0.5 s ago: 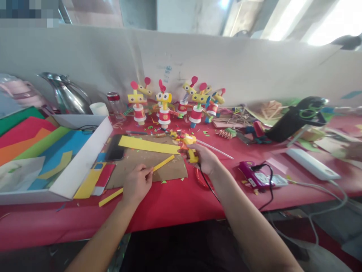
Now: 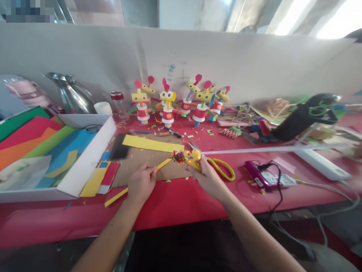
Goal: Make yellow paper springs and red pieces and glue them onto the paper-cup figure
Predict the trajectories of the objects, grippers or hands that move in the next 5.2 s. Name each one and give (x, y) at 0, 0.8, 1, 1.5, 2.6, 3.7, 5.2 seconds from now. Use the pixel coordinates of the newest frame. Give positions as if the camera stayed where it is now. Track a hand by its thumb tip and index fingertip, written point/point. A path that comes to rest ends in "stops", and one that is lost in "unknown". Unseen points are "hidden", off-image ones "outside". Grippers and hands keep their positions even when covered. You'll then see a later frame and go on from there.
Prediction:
narrow yellow paper strip: (140, 181) (139, 182) (140, 181) (141, 180) (141, 180) (146, 167) (166, 168)
yellow hot glue gun: (190, 149) (183, 157) (184, 154) (186, 152) (224, 141) (226, 148) (226, 148)
left hand: (155, 169)/(156, 170) (155, 169)/(157, 170) (155, 169)/(157, 169) (155, 169)/(157, 169) (155, 170)/(157, 168) (145, 167)/(151, 165) (166, 149)/(170, 143)

